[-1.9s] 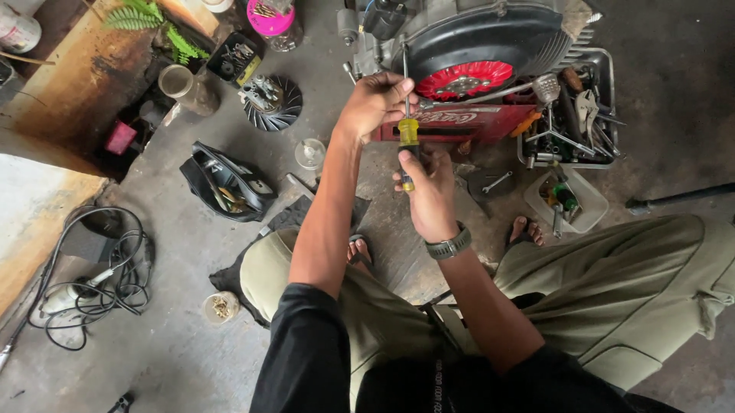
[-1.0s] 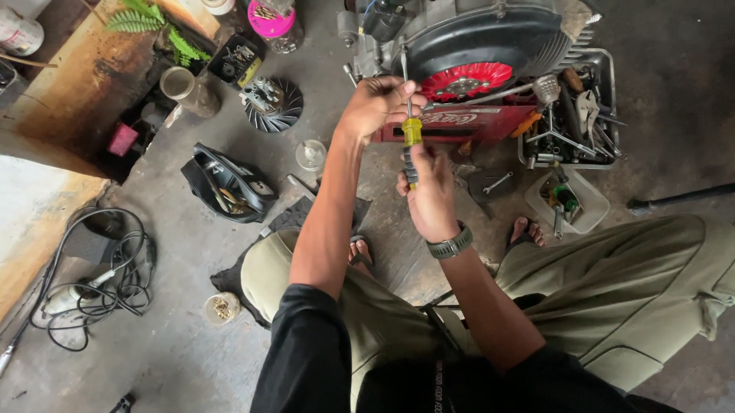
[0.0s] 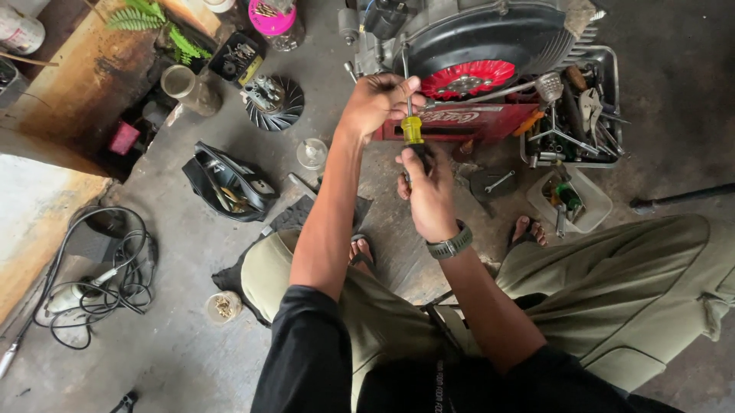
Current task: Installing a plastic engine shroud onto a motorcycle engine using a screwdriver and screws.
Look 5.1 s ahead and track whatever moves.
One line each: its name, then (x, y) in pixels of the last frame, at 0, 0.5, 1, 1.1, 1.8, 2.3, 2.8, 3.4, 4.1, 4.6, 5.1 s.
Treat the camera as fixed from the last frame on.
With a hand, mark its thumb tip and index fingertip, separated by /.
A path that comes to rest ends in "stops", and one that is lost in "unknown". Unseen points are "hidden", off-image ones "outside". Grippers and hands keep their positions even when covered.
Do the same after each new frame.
left hand: (418, 83)/(417, 93) (429, 125)/(434, 97) (421, 130)/(422, 117) (418, 129)/(420, 116) (407, 98)/(426, 111) (417, 75)/(390, 63) (415, 72)/(393, 64) stops
right hand: (407, 152)/(414, 151) (421, 140)/(418, 154) (409, 150)/(415, 156) (418, 146)/(411, 154) (426, 150)/(396, 159) (411, 152)/(421, 162) (408, 149)/(417, 160) (423, 143)/(398, 148) (426, 141)/(397, 147) (419, 140)/(410, 148) (420, 143)/(405, 147)

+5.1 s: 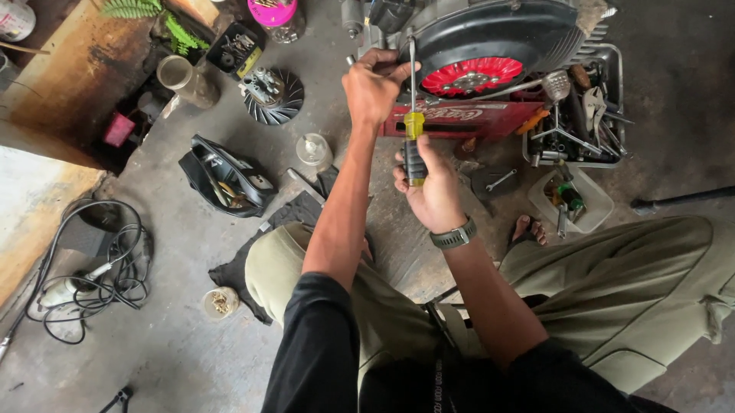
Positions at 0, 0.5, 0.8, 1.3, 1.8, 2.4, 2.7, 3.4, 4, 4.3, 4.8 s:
left hand: (416, 65)/(398, 57) (416, 65)/(398, 57) (416, 65)/(398, 57) (415, 66)/(398, 56) (416, 65)/(398, 56) (416, 64)/(399, 57) (416, 67)/(398, 57) (414, 66)/(398, 59) (417, 65)/(398, 57) (423, 73)/(395, 54) (425, 77)/(393, 53)

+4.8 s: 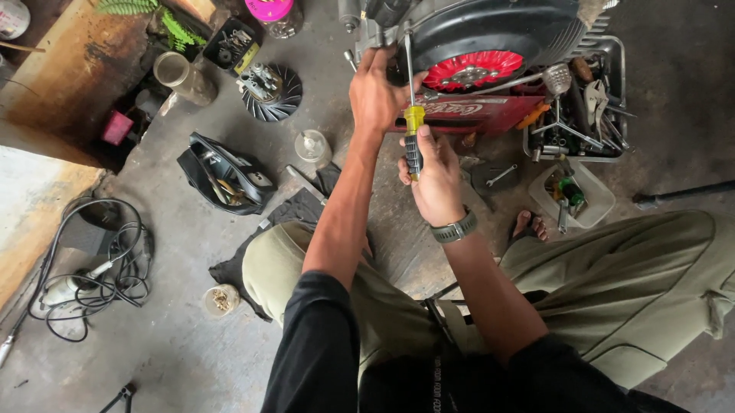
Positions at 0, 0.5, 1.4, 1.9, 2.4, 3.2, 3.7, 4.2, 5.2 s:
yellow and black screwdriver: (415, 116) (414, 118) (412, 115) (411, 117) (403, 120) (406, 118) (399, 120) (420, 135) (621, 153)
left hand: (425, 73)/(392, 49) (425, 73)/(392, 49) (427, 74)/(392, 53) (426, 74)/(390, 53) (423, 74)/(391, 53) (424, 74)/(390, 53) (423, 75)/(390, 55) (429, 76)/(390, 52) (470, 153)/(466, 148)
right hand: (425, 128)/(415, 139) (433, 125)/(410, 135) (415, 130)/(415, 120) (404, 136)/(424, 113) (400, 138)/(417, 117) (414, 134)/(422, 119) (416, 125)/(403, 133) (421, 125)/(402, 135) (585, 150)/(580, 164)

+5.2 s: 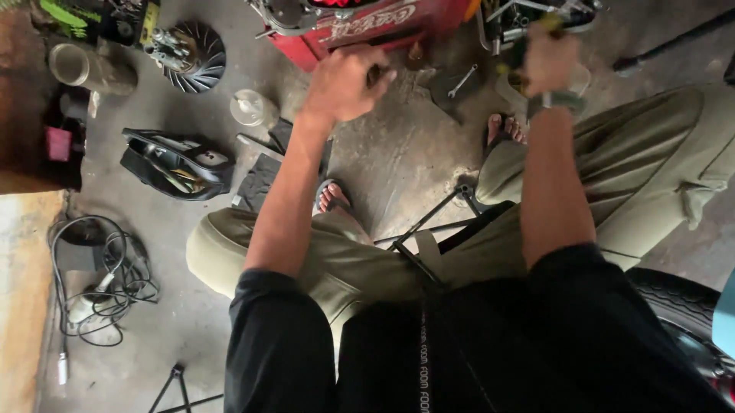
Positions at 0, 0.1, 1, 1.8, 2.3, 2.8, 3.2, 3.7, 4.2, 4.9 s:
yellow and black screwdriver: (549, 25) (517, 42) (565, 69) (551, 76) stops
green and black screwdriver: (534, 74) (534, 74) (534, 74) (521, 74) outside (434, 2) outside outside outside outside
left hand: (389, 73)/(384, 67) (396, 76)/(393, 66) (400, 67)/(397, 55) (399, 68)/(393, 56) (410, 9)/(409, 22) outside outside outside outside outside
right hand: (541, 24)/(538, 43) (502, 43)/(505, 55) (573, 76)/(579, 70) (508, 88)/(534, 85) outside (436, 68)/(464, 43) (413, 57)/(431, 36) (413, 59)/(406, 44) (392, 55)/(419, 11) (381, 55)/(411, 33)

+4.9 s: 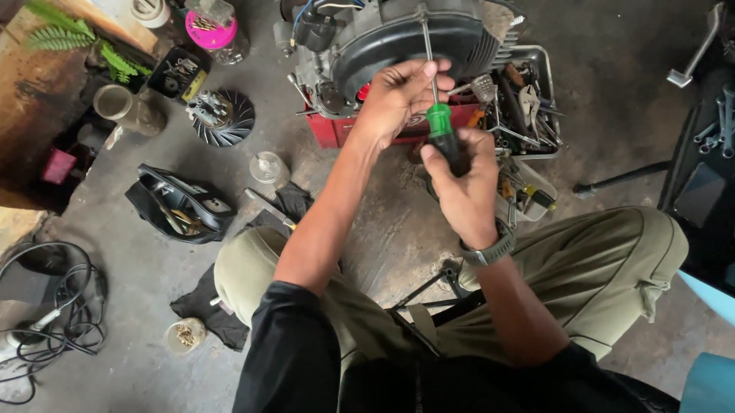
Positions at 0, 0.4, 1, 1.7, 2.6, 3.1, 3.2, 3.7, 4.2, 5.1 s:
left hand: (435, 71)/(447, 66) (439, 114)/(463, 75) (437, 117)/(461, 89) (439, 114)/(454, 89) (444, 103)/(446, 91) (444, 111)/(455, 84) (447, 108)/(453, 87) (443, 108)/(451, 82) (436, 111)/(452, 83) (442, 105)/(446, 88)
right hand: (428, 152)/(451, 142) (464, 135)/(430, 142) (452, 142)/(430, 148) (440, 153)/(444, 152) (416, 162)/(448, 143) (435, 158)/(460, 139) (417, 163)/(459, 138) (432, 158)/(463, 136) (451, 149)/(437, 150) (421, 160)/(453, 136)

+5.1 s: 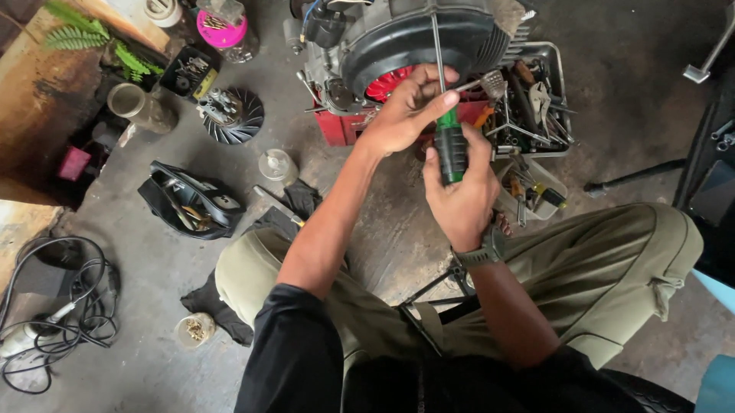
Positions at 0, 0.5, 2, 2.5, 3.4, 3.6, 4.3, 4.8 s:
left hand: (453, 99)/(457, 81) (454, 103)/(459, 80) (444, 117)/(462, 107) (441, 103)/(458, 106) (450, 101)/(452, 116) (448, 99)/(472, 95) (452, 101)/(461, 106) (443, 84)/(463, 93)
right hand: (431, 154)/(464, 129) (441, 149)/(468, 129) (471, 140)/(435, 163) (458, 138)/(428, 162) (442, 145)/(451, 144) (466, 135)/(439, 148) (469, 134)/(448, 142) (447, 134)/(464, 107)

